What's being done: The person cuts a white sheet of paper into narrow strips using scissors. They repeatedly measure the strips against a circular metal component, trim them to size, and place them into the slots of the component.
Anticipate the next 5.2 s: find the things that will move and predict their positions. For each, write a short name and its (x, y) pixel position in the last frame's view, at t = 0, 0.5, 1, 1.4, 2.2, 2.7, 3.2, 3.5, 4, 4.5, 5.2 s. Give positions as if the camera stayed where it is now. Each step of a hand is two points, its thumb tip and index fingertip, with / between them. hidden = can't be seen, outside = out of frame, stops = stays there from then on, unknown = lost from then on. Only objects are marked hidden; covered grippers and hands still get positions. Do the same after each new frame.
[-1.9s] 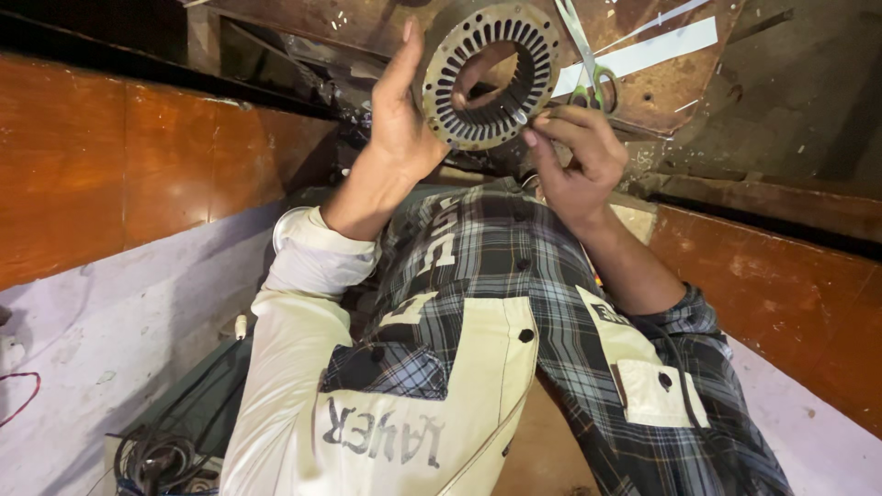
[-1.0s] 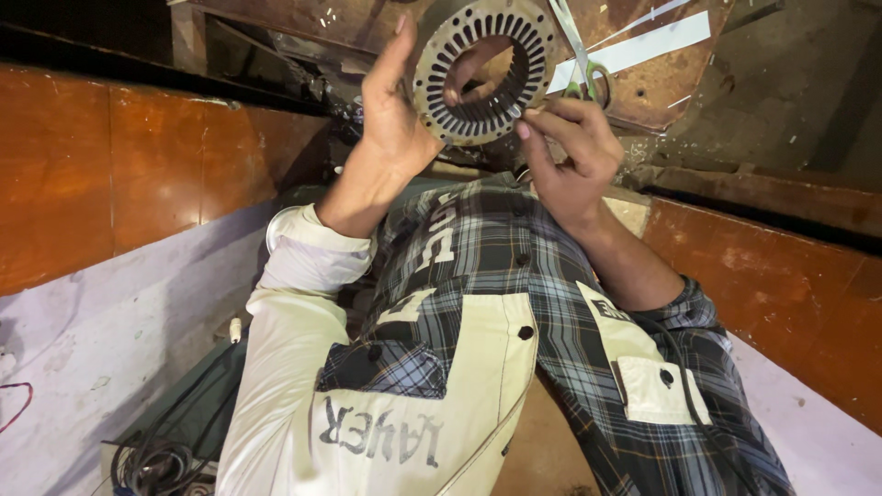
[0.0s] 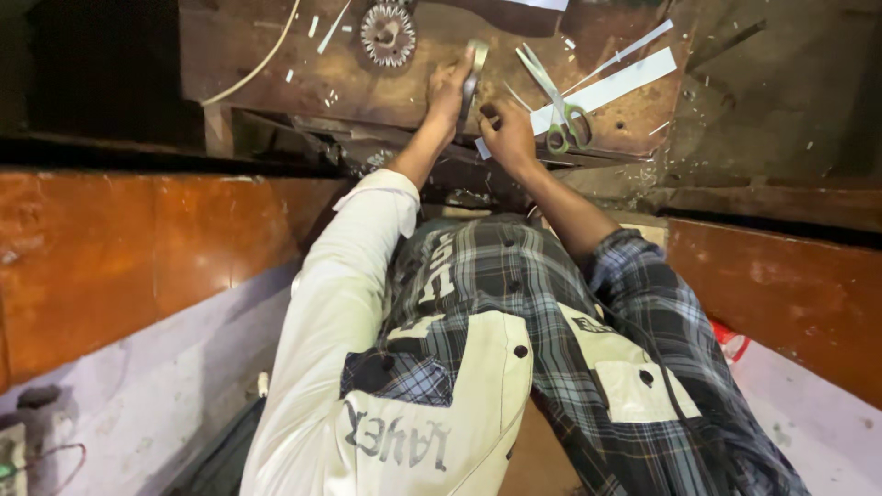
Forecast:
slotted metal stator ring: (473, 77) (473, 63) (477, 71) (477, 68) (477, 72) (480, 75) (505, 29) (505, 34) (457, 40) hidden hidden
green-handled scissors: (558, 102) (558, 102) (558, 102) (558, 102) (558, 102) (558, 102) (558, 102) (558, 102) (558, 102) (558, 102) (533, 69)
long white paper strip: (579, 103) (579, 103) (579, 103) (579, 103) (579, 103) (579, 103) (579, 103) (579, 103) (549, 62) stops
small white paper piece: hidden hidden hidden hidden hidden hidden (425, 119) (446, 120) (509, 127) (483, 117) (464, 115)
left hand: (470, 53)/(475, 74) (462, 75)/(446, 70) (470, 83)/(453, 74) (470, 83)/(463, 79) (447, 72)/(452, 79) (442, 81)/(438, 70) (426, 114)/(424, 100) (443, 118)/(442, 107) (469, 123)/(466, 125) (468, 121)/(470, 118) (461, 119)/(463, 117)
right hand: (480, 118)/(485, 110) (483, 101)/(486, 94) (487, 101)/(489, 92) (487, 98)/(489, 92) (484, 96)/(502, 87) (498, 73)/(487, 79) (477, 70)/(494, 52) (480, 62)/(483, 40) (512, 122)/(511, 113) (489, 113)/(490, 102) (518, 100)/(521, 87)

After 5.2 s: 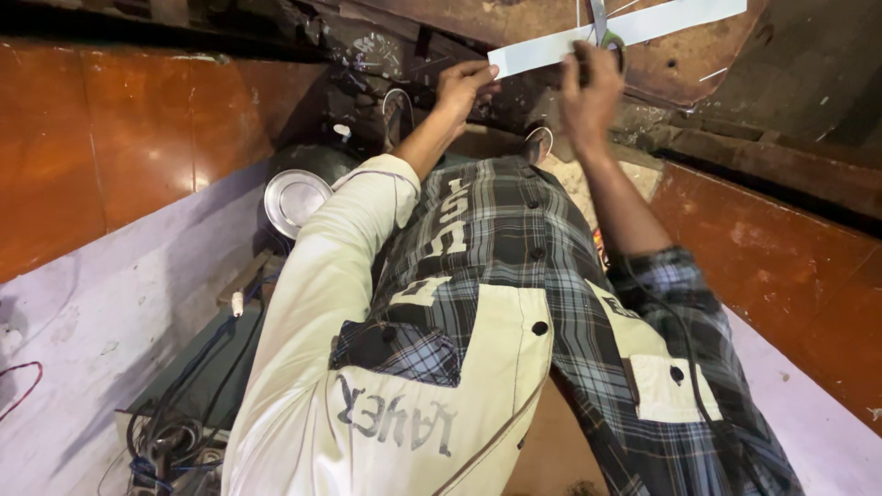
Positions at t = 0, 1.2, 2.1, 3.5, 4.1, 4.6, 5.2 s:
green-handled scissors: (601, 28) (582, 122) (534, 114) (555, 95) (616, 53) (582, 59) (561, 111)
long white paper strip: (617, 32) (556, 37) (536, 52) (605, 42) (614, 28) (624, 31) (605, 36)
small white paper piece: (498, 63) (498, 48) (498, 57) (518, 82) (569, 61) (528, 63) (523, 53)
left hand: (494, 69)/(495, 65) (495, 54)/(498, 48) (494, 64)/(495, 60) (514, 83)/(512, 82) (519, 58)/(514, 57) (520, 59)/(521, 54) (514, 55)/(515, 50)
right hand: (568, 59)/(574, 45) (560, 165)/(570, 123) (512, 143)/(511, 113) (519, 121)/(528, 84) (573, 70)/(605, 32) (538, 78)/(579, 31) (537, 143)/(533, 119)

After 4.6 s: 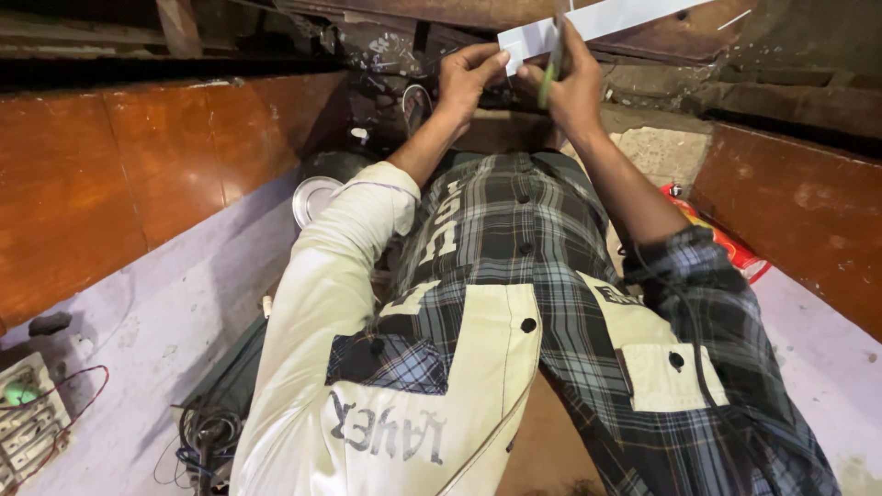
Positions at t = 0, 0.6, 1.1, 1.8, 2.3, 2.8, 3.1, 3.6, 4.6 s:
slotted metal stator ring: hidden hidden hidden hidden outside outside outside (473, 2) (459, 25)
green-handled scissors: (555, 55) (539, 111) (528, 103) (569, 59) outside (628, 45) stops
long white paper strip: (595, 19) (566, 31) (569, 31) (602, 60) stops
small white paper piece: (513, 59) (506, 49) (506, 53) (502, 14) (494, 64) (536, 73) (522, 76) (516, 63) hidden
small white paper piece: hidden hidden hidden (527, 19) (502, 15) stops
left hand: (503, 56)/(505, 50) (496, 53)/(499, 47) (497, 54)/(500, 48) (504, 27)/(499, 32) (483, 57)/(486, 45) (500, 40)/outside (491, 22)/outside outside outside
right hand: (521, 76)/(560, 19) (528, 143)/(525, 116) (511, 136)/(513, 102) (535, 96)/(560, 44) (575, 56)/(590, 13) (536, 72)/(543, 69) (527, 77)/(537, 73) (514, 70)/(525, 64) (470, 43)/(479, 45)

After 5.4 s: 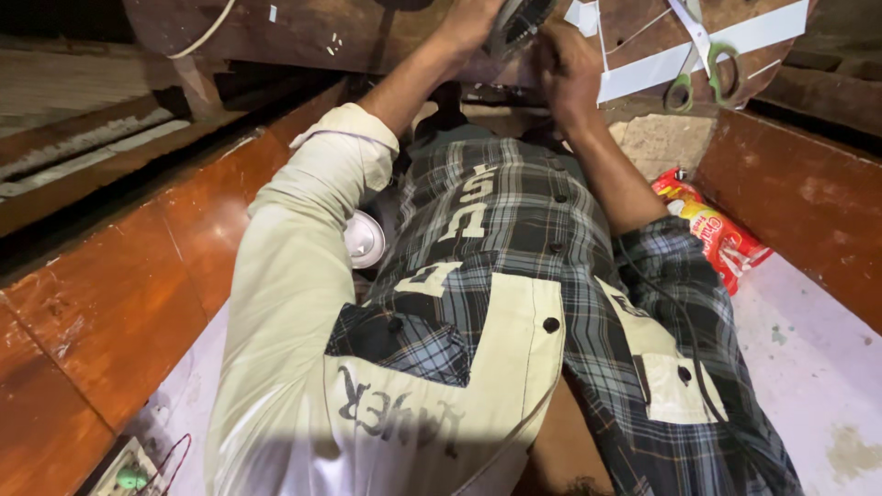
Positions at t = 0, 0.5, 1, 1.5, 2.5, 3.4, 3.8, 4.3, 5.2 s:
slotted metal stator ring: (521, 22) (550, 19) (550, 15) (553, 20) hidden hidden hidden hidden hidden
green-handled scissors: (699, 41) (699, 41) (699, 41) (699, 41) (700, 18) (602, 69) (606, 67) (610, 62) (677, 31)
small white paper piece: hidden hidden hidden hidden (580, 33) (598, 11) (606, 10) (608, 15) (601, 22)
left hand: outside/(516, 13) outside outside (515, 16)/(515, 1) (568, 28)/(575, 14) (592, 15)/outside (593, 14)/outside (593, 19)/(597, 4) (593, 29)/(602, 9)
right hand: (550, 59)/(544, 29) (564, 42)/(566, 30) (544, 39)/(541, 27) (547, 57)/(549, 46) (687, 78)/(739, 21) (552, 141)/(601, 47) (552, 138)/(611, 39) (557, 124)/(621, 33) (620, 32)/(612, 25)

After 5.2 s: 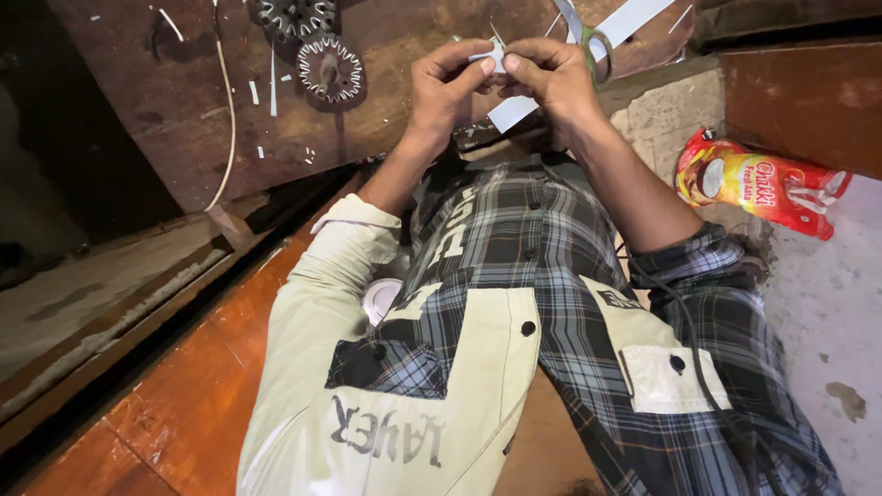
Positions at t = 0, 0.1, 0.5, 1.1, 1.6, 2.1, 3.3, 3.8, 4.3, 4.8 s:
slotted metal stator ring: hidden hidden hidden hidden hidden hidden (429, 88) (426, 85) (427, 89) (423, 65)
small white paper piece: (492, 56) (491, 55) (497, 59) (494, 48) (476, 59) (492, 58) hidden (447, 90) hidden hidden
left hand: (487, 64)/(489, 47) (487, 65)/(489, 48) (489, 68)/(493, 54) (491, 60)/(488, 51) (471, 45)/(473, 49) (482, 66)/(484, 55) (422, 68)/(419, 65) (417, 66)/(414, 60) (420, 65)/(429, 70) (434, 65)/(434, 61)
right hand: (510, 58)/(504, 55) (507, 58)/(502, 54) (507, 62)/(502, 59) (496, 63)/(504, 60) (494, 76)/(500, 70) (505, 61)/(504, 51) (456, 99)/(456, 94) (451, 103)/(451, 88) (457, 97)/(451, 87) (493, 53)/(491, 31)

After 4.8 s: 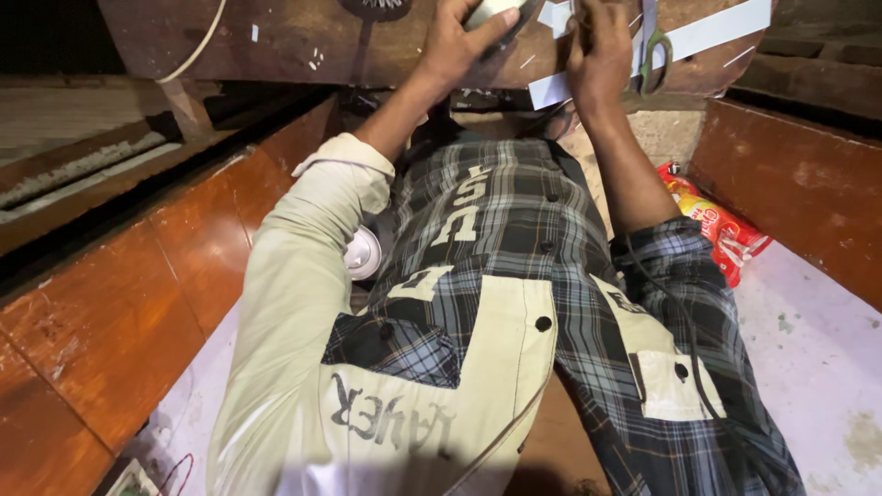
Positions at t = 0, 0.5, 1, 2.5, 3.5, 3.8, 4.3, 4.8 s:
green-handled scissors: (649, 33) (649, 33) (649, 33) (572, 64) (598, 44) (640, 9) (653, 49) (653, 49)
small white paper piece: (550, 14) (545, 21) (547, 12) outside (544, 0) (555, 37) (498, 46) (486, 60)
left hand: (510, 18)/(507, 13) (525, 27)/outside (532, 27)/outside outside (553, 11)/outside (557, 49)/(565, 39) (518, 37)/(519, 36) (500, 56)/(501, 55)
right hand: (570, 24)/outside (566, 22)/(579, 10) (557, 22)/(569, 9) (541, 127)/(570, 41) (573, 101)/(597, 37) (594, 44)/(587, 38) (534, 44)/(521, 34) (515, 61)/(506, 53)

